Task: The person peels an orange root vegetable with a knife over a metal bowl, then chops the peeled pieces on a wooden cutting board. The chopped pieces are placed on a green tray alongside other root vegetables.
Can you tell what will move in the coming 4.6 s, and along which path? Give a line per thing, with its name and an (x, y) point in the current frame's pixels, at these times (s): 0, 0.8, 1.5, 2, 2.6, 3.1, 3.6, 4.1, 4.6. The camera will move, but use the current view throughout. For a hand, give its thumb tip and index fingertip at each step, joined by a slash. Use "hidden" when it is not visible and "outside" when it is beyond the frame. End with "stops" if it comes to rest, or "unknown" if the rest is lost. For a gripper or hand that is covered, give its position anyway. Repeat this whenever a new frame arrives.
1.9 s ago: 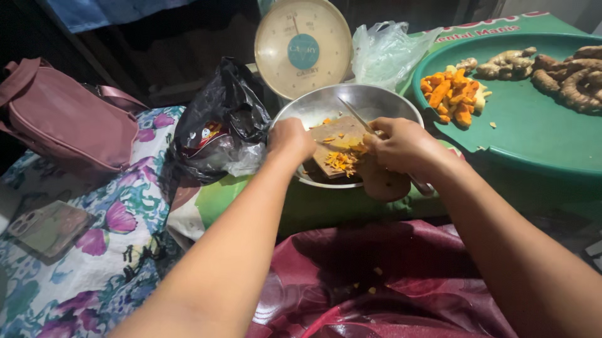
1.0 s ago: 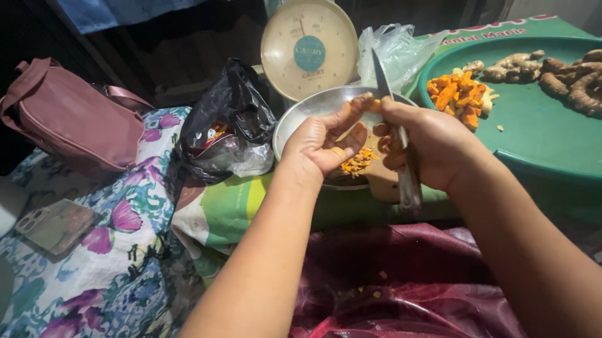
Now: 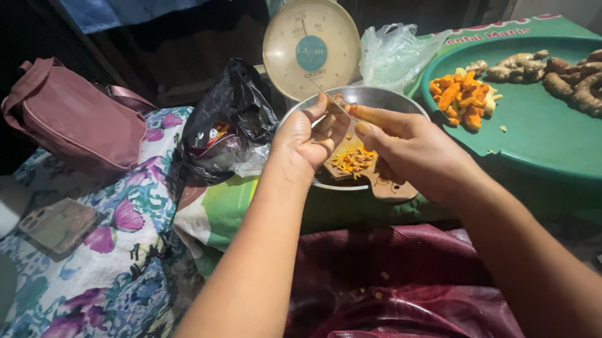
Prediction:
small kitchen knife: (362, 126) (352, 130) (352, 132) (357, 128) (363, 126) (375, 118) (372, 120) (368, 121) (387, 131)
orange turmeric root piece: (340, 106) (329, 108) (329, 112) (335, 113) (338, 112) (353, 113) (350, 118) (347, 118) (369, 117)
left hand: (322, 94)/(328, 96) (321, 105)/(326, 98) (323, 97)/(325, 103) (322, 95)/(326, 97) (330, 103)/(334, 100) (343, 92)/(347, 97) (341, 100)/(345, 102) (339, 102)/(345, 98) (358, 99)/(364, 104)
right hand: (363, 132)/(352, 115) (347, 135)/(344, 110) (351, 137)/(339, 123) (358, 134)/(345, 114) (364, 131)/(352, 119) (371, 111)/(359, 109) (368, 120)/(359, 112) (365, 126)/(357, 111) (381, 116)/(364, 117)

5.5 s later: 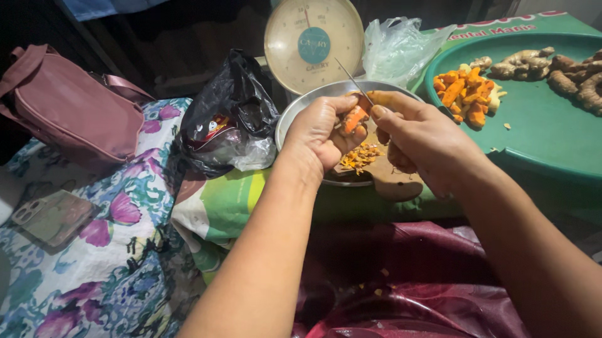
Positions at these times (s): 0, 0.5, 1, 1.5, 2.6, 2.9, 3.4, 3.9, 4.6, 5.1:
small kitchen knife: (378, 113) (399, 127) (392, 129) (358, 127) (368, 121) (370, 116) (369, 118) (379, 119) stops
orange turmeric root piece: (356, 116) (355, 117) (350, 105) (332, 101) (337, 102) (346, 106) (340, 102) (346, 103) (348, 109) (355, 115)
left hand: (352, 97)/(359, 97) (359, 100)/(369, 103) (336, 98)/(338, 98) (319, 90)/(325, 96) (327, 79)/(331, 88) (336, 87)/(343, 91) (329, 78)/(335, 86) (336, 90)/(343, 84) (338, 93)/(344, 91) (347, 92)/(354, 101)
right hand: (376, 111)/(367, 101) (395, 101)/(383, 99) (382, 114)/(368, 114) (354, 133)/(346, 105) (367, 125)/(351, 106) (369, 121)/(358, 106) (370, 126)/(352, 100) (374, 119)/(360, 97) (375, 125)/(362, 103) (373, 113)/(364, 107)

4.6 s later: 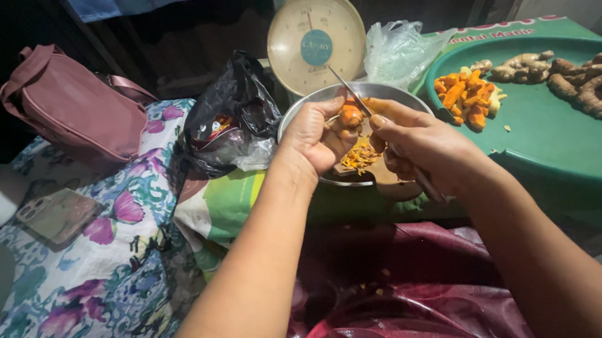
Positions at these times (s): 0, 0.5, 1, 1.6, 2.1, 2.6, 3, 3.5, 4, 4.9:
small kitchen knife: (380, 124) (383, 126) (393, 138) (369, 128) (367, 126) (368, 123) (378, 127) (373, 118) (377, 121) (395, 131)
orange turmeric root piece: (350, 113) (357, 119) (354, 127) (337, 111) (343, 112) (342, 110) (342, 107) (354, 109) (358, 117) (334, 112)
left hand: (340, 96)/(346, 95) (349, 96)/(355, 105) (343, 117)/(361, 117) (332, 106)/(335, 103) (341, 109)/(340, 104) (338, 107)/(342, 100) (335, 103)/(343, 100) (344, 104)/(351, 100) (350, 115)/(355, 110) (330, 111)/(333, 107)
right hand: (377, 128)/(363, 107) (375, 116)/(366, 111) (381, 113)/(372, 115) (368, 129)/(359, 110) (363, 127)/(355, 113) (367, 127)/(355, 110) (375, 128)/(358, 104) (368, 120)/(359, 102) (369, 119)/(362, 108) (395, 93)/(374, 112)

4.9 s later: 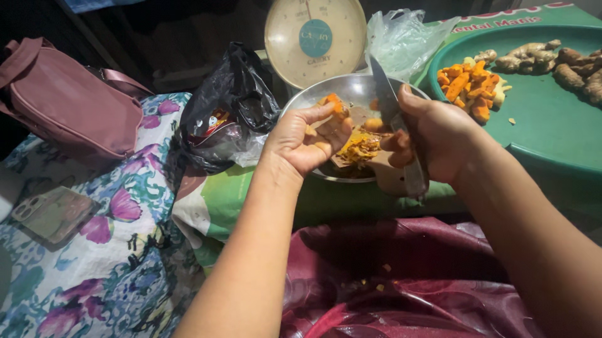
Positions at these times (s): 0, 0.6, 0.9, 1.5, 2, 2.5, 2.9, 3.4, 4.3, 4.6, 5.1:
small kitchen knife: (398, 124) (360, 122) (364, 116) (368, 111) (369, 113) (371, 117) (376, 121) (372, 113) (390, 126) (366, 115) (358, 119)
orange turmeric root piece: (334, 105) (331, 102) (338, 105) (347, 101) (347, 104) (346, 104) (342, 105) (353, 108) (353, 101) (329, 100) (333, 101)
left hand: (330, 104)/(333, 100) (324, 102)/(327, 100) (329, 102)/(334, 99) (339, 104)/(344, 95) (340, 103)/(343, 96) (338, 102)/(343, 97) (335, 100)/(341, 99) (343, 103)/(349, 100) (345, 98)/(354, 94) (323, 99)/(325, 92) (325, 101)/(328, 97)
right hand: (397, 83)/(375, 104) (353, 126)/(346, 100) (358, 116)/(345, 101) (365, 113)/(357, 103) (368, 119)/(360, 107) (370, 122)/(356, 103) (377, 125)/(361, 100) (371, 118)/(364, 98) (386, 112)/(374, 113) (367, 122)/(355, 104) (355, 126)/(351, 111)

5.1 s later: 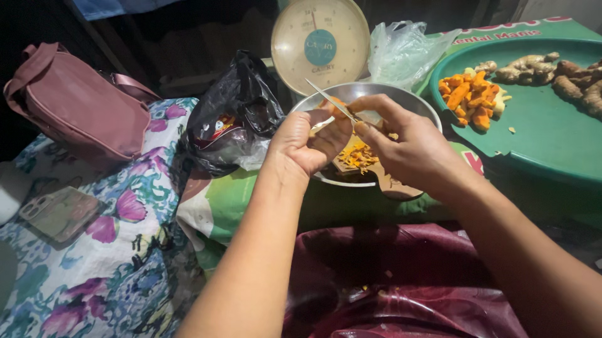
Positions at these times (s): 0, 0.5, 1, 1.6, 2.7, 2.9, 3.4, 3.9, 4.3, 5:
small kitchen knife: (360, 124) (370, 122) (371, 117) (375, 116) (377, 118) (380, 112) (397, 134) (397, 130) (361, 125) (369, 121)
orange turmeric root piece: (337, 106) (343, 107) (351, 112) (351, 110) (359, 110) (366, 112) (352, 116) (340, 106) (333, 103) (342, 104)
left hand: (329, 106)/(332, 103) (335, 105)/(337, 96) (343, 109)/(347, 104) (341, 105)/(348, 100) (347, 104)/(354, 100) (352, 109)/(363, 105) (346, 105)/(352, 102) (333, 107)/(337, 95) (328, 108)/(330, 101) (337, 103)/(340, 97)
right hand: (358, 130)/(353, 116) (371, 126)/(354, 107) (368, 117)/(359, 111) (373, 121)/(361, 105) (375, 120)/(366, 98) (376, 115)/(366, 91) (390, 112)/(375, 101) (393, 106)/(376, 107) (357, 130)/(351, 105) (367, 123)/(358, 108)

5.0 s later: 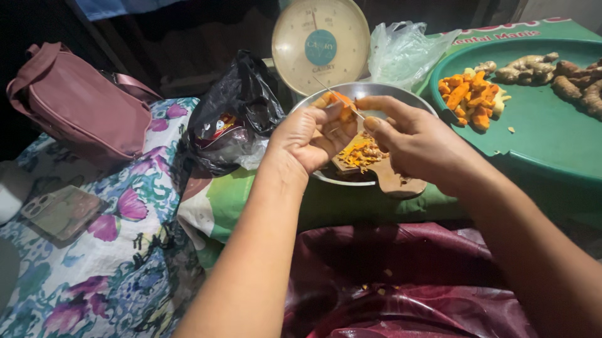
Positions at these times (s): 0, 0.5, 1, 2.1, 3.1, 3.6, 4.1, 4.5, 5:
small kitchen knife: (369, 122) (373, 121) (373, 113) (370, 119) (402, 127) (406, 119) (386, 123) (358, 122) (359, 120)
orange turmeric root piece: (341, 105) (348, 110) (358, 113) (350, 123) (358, 120) (357, 118) (337, 102) (334, 103) (338, 109)
left hand: (336, 104)/(339, 98) (340, 112)/(346, 99) (354, 114)/(354, 102) (345, 111)/(351, 106) (351, 111)/(363, 97) (342, 99)/(352, 104) (323, 101)/(329, 97) (321, 99)/(331, 97) (327, 106)/(339, 103)
right hand: (366, 124)/(358, 109) (372, 124)/(360, 115) (370, 108)/(363, 119) (367, 120)/(362, 115) (398, 105)/(384, 104) (390, 112)/(383, 116) (379, 101)/(364, 128) (358, 130)/(348, 99) (356, 130)/(355, 93)

